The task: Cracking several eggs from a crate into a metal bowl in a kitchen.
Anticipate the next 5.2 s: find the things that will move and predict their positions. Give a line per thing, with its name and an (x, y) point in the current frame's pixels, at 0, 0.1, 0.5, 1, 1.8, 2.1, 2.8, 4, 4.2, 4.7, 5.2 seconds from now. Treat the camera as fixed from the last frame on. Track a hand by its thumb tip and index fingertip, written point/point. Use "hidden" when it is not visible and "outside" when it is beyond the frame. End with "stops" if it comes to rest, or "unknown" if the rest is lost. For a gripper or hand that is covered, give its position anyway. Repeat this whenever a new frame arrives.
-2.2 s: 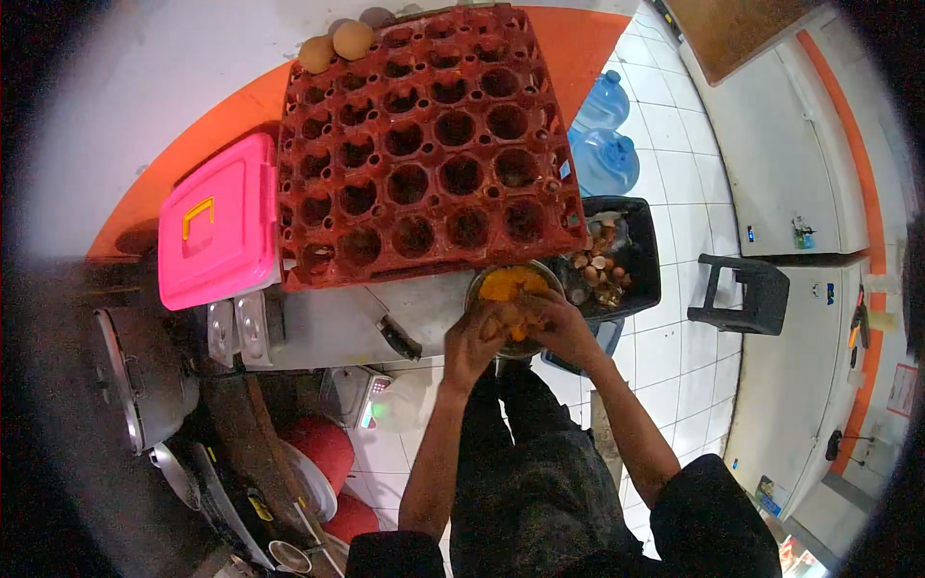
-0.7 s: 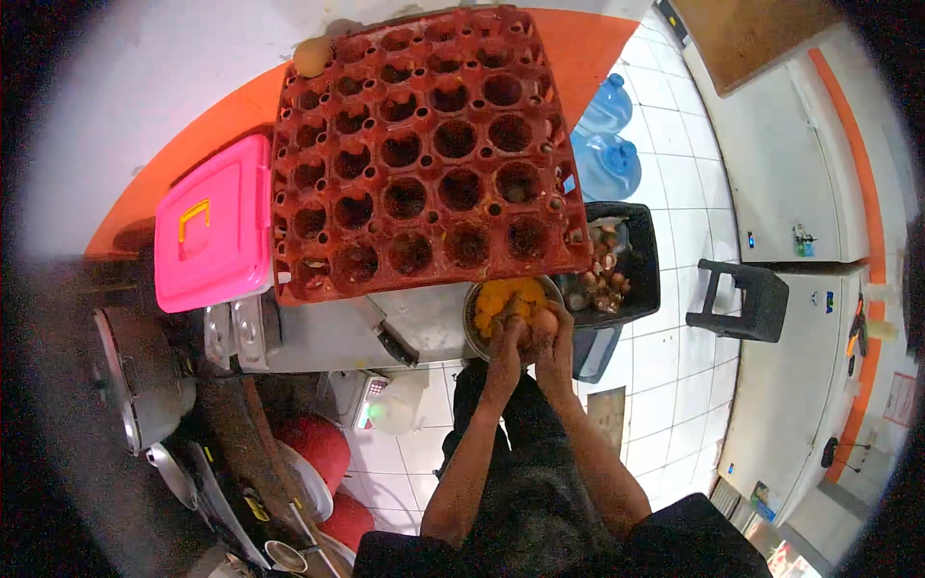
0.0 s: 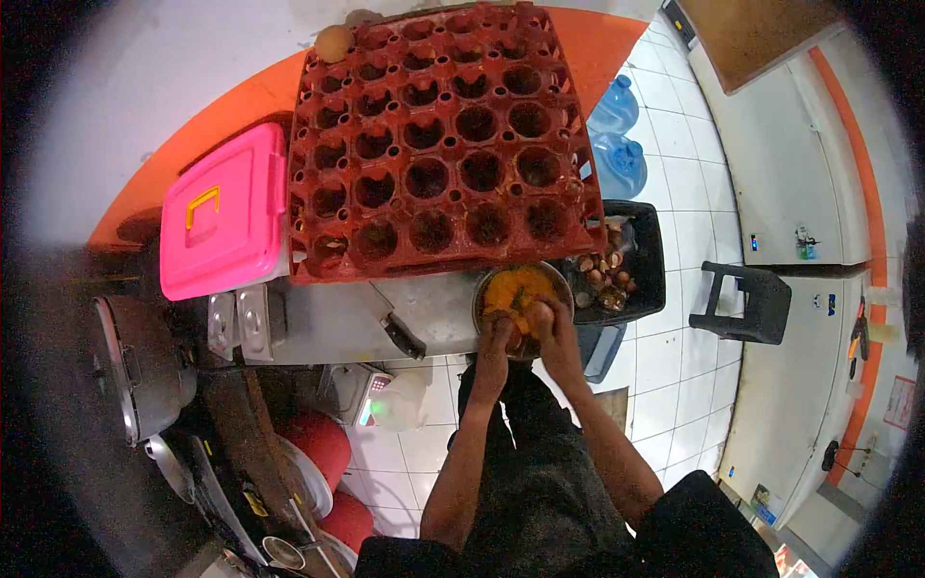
light brown egg: (539, 315) (539, 313) (527, 321) (530, 314) (549, 321) (554, 322) (550, 328) (567, 322) (526, 348) (521, 339) (511, 329)
brown egg: (332, 43) (332, 43) (332, 43) (332, 43) (332, 43) (332, 43) (332, 43) (332, 43) (330, 51) (665, 282) (548, 323)
brown egg: (506, 331) (498, 337) (496, 335) (505, 329) (521, 316) (527, 315) (522, 322) hidden hidden hidden hidden
left hand: (503, 318)/(506, 309) (502, 323)/(500, 313) (517, 325)/(511, 315) (492, 310)/(507, 302) (530, 304)/(534, 295) (534, 323)/(523, 296) (532, 330)/(527, 303) (562, 313)/(573, 296) (514, 327)/(532, 321) (507, 328)/(511, 316) (516, 324)/(517, 309)
right hand: (541, 309)/(545, 292) (549, 301)/(547, 290) (530, 325)/(528, 303) (535, 317)/(546, 286) (540, 335)/(540, 306) (535, 324)/(543, 303) (536, 321)/(541, 308) (576, 87)/(571, 56) (325, 40)/(329, 25) (670, 263)/(667, 245) (556, 320)/(555, 303)

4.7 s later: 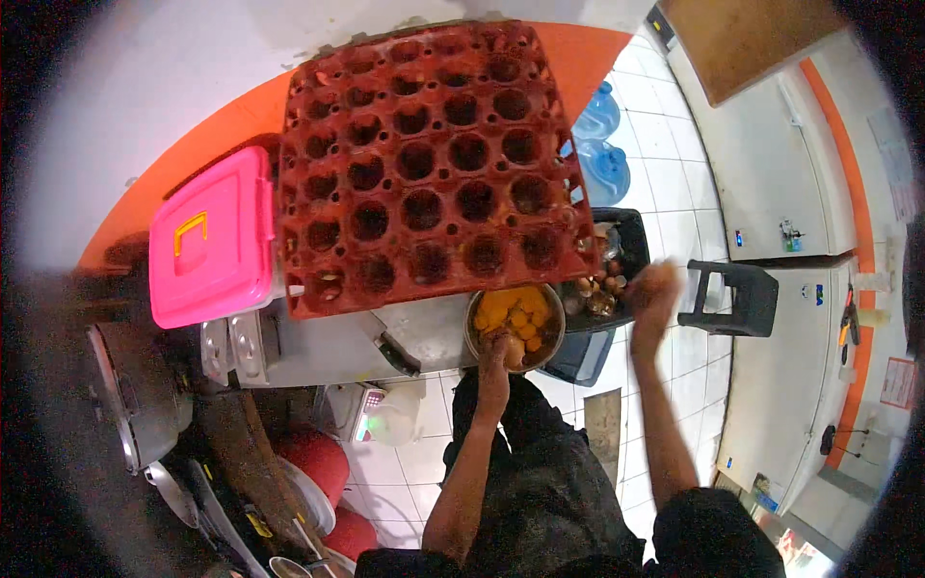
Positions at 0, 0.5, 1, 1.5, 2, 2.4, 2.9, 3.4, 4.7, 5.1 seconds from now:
red plastic egg tray: (431, 166) (431, 166) (431, 166) (431, 166) (431, 166) (431, 166) (415, 141) (376, 333) (450, 297) (452, 288)
light brown egg: (512, 351) (505, 341) (494, 350) (491, 349) (497, 339) (504, 342) (467, 409) (457, 471) hidden hidden
brown egg: (650, 289) (537, 335) (521, 342) (512, 340) (526, 325) (619, 281) hidden hidden hidden hidden
left hand: (498, 342)/(501, 330) (507, 337)/(506, 323) (510, 336)/(505, 325) (517, 343)/(504, 325) (517, 341)/(516, 313) (533, 343)/(512, 317) (484, 397)/(473, 382) (463, 464)/(451, 449) (458, 529)/(455, 521) (456, 534)/(453, 527)
right hand: (654, 271)/(651, 252) (546, 332)/(543, 315) (537, 319)/(534, 310) (520, 346)/(517, 324) (533, 336)/(528, 308) (628, 261)/(636, 237) (557, 130)/(546, 130) (524, 433)/(488, 377) (431, 309)/(423, 295) (455, 304)/(445, 294)

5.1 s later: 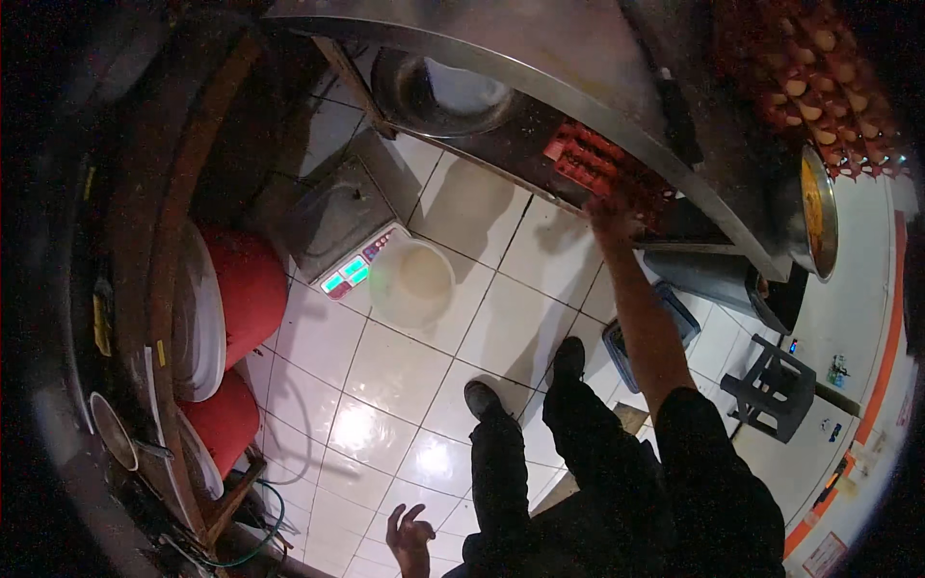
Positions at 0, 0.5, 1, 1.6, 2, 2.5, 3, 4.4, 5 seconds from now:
red plastic egg tray: (607, 171) (622, 160) (606, 168) (586, 175) (591, 168) (607, 159) (597, 160) hidden hidden
left hand: (409, 518)/(401, 501) (415, 504)/(408, 488) (404, 504)/(398, 488) (399, 496)/(395, 479) (400, 490)/(396, 473) (398, 489)/(395, 472) (391, 489)/(387, 471) (506, 428)/(513, 402) (797, 192)/(791, 202)
right hand: (610, 185)/(600, 168) (644, 161)/(631, 144) (636, 184)/(626, 169) (601, 169)/(602, 159) (623, 183)/(629, 166) (599, 166)/(603, 156) (620, 164)/(624, 151) (871, 230)/(879, 213) unknown

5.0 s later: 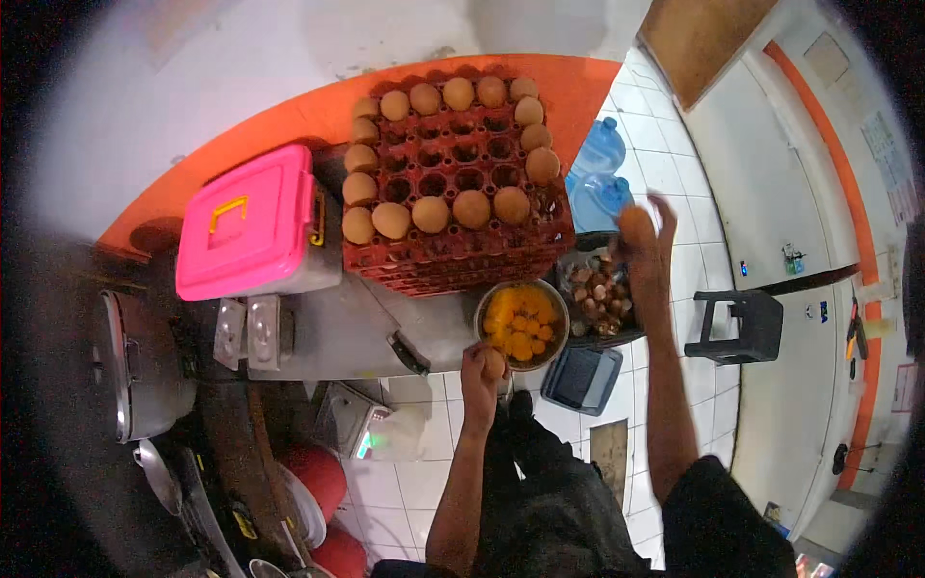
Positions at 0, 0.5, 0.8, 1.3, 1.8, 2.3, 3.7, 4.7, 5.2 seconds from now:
light brown egg: (493, 364) (515, 335) (518, 331) (507, 343) (510, 339) hidden (524, 336) (511, 338) (529, 330)
brown egg: (634, 225) (541, 328) (544, 328) (533, 331) (530, 327) (565, 310) hidden hidden hidden
brown egg: (512, 205) (512, 205) (512, 205) (512, 205) (512, 205) (512, 205) (574, 314) (530, 329) (561, 310)
left hand: (479, 349)/(493, 343) (516, 324)/(501, 306) (527, 325)/(517, 311) (532, 339)/(524, 319) (528, 339)/(520, 315) (564, 328)/(553, 303) (527, 318)/(514, 307) (531, 340)/(522, 317) (553, 330)/(547, 291)
right hand: (627, 222)/(631, 208) (559, 325)/(563, 304) (545, 330)/(553, 308) (546, 319)/(537, 315) (540, 335)/(533, 309) (580, 312)/(574, 289) (575, 311)/(571, 300) (536, 341)/(531, 312) (563, 316)/(557, 293)

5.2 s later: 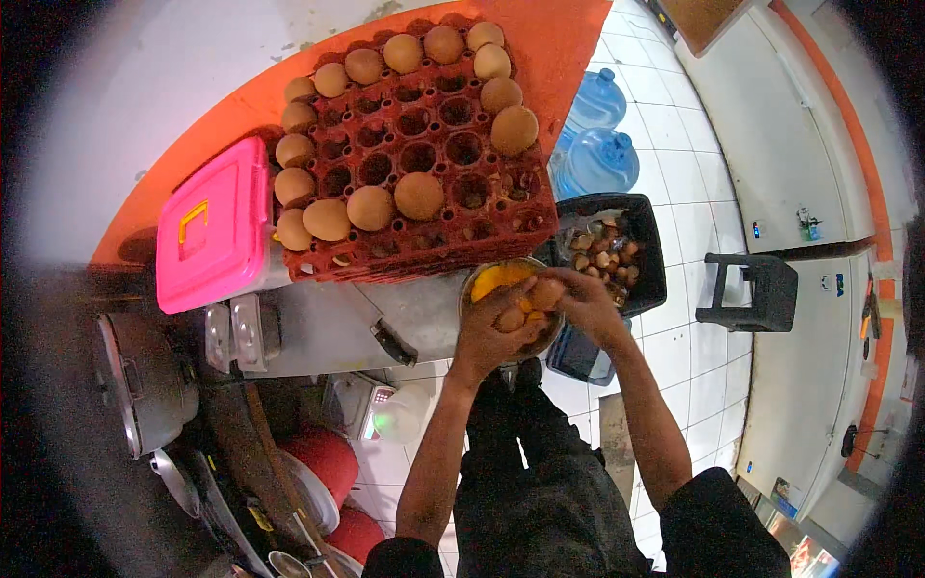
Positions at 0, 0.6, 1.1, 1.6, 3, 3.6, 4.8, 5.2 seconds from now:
light brown egg: (509, 319) (461, 354) (479, 349) (506, 316) (494, 331) (515, 317) (526, 298) hidden
brown egg: (418, 195) (418, 195) (621, 226) (537, 309) (551, 312) (546, 313) (567, 306) (628, 291)
left hand: (537, 317)/(527, 274) (464, 335)/(466, 324) (465, 334)/(475, 324) (509, 316)/(506, 296) (477, 307)/(493, 298) (514, 308)/(518, 299) (513, 319)/(517, 286) (611, 284)/(611, 268)
right hand: (549, 299)/(541, 271) (561, 192)/(558, 148) (622, 224)/(614, 197) (550, 303)/(548, 283) (531, 312)/(532, 289) (522, 322)/(525, 297) (545, 303)/(545, 282) (640, 266)/(633, 253)

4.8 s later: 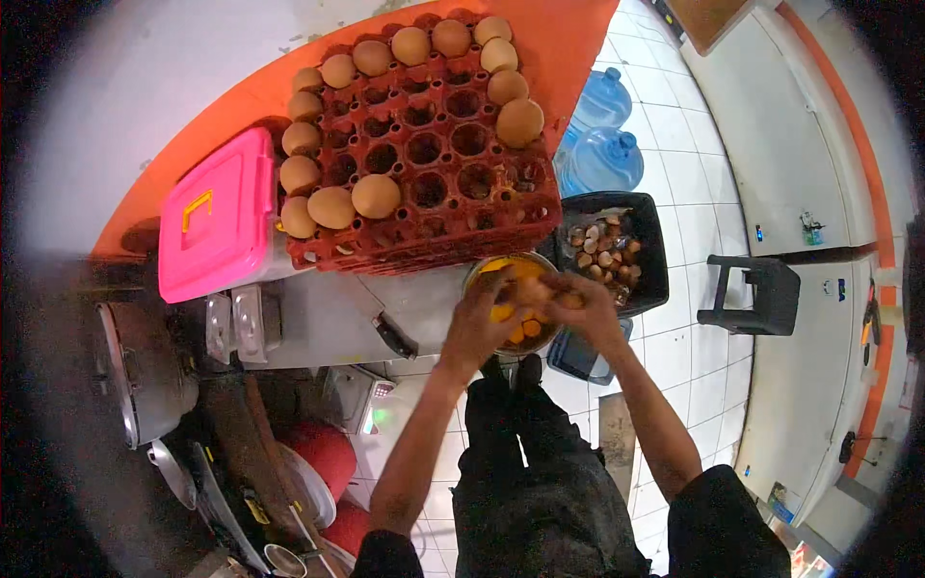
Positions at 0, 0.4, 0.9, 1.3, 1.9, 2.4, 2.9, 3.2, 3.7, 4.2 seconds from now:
brown egg: (569, 301) (632, 287) (508, 306) (509, 315) (505, 314) (499, 331) (490, 327) (488, 325) (507, 321) (526, 317)
brown egg: (519, 123) (519, 123) (527, 120) (587, 272) (532, 304) (530, 309) (517, 312) (513, 313) (568, 276) hidden
left hand: (515, 313)/(519, 279) (615, 279)/(615, 264) (492, 294)/(499, 282) (485, 294)/(508, 291) (493, 299)/(506, 296) (501, 307)/(505, 295) (519, 321)/(506, 300) (509, 322)/(505, 298) (561, 307)/(542, 272) (544, 313)/(530, 291)
right hand: (548, 298)/(548, 276) (645, 262)/(638, 249) (534, 127)/(519, 80) (591, 270)/(595, 247) (539, 302)/(540, 278) (542, 287)/(530, 289) (522, 321)/(522, 296) (524, 326)/(513, 291) (566, 286)/(559, 254) (573, 127)/(571, 81)

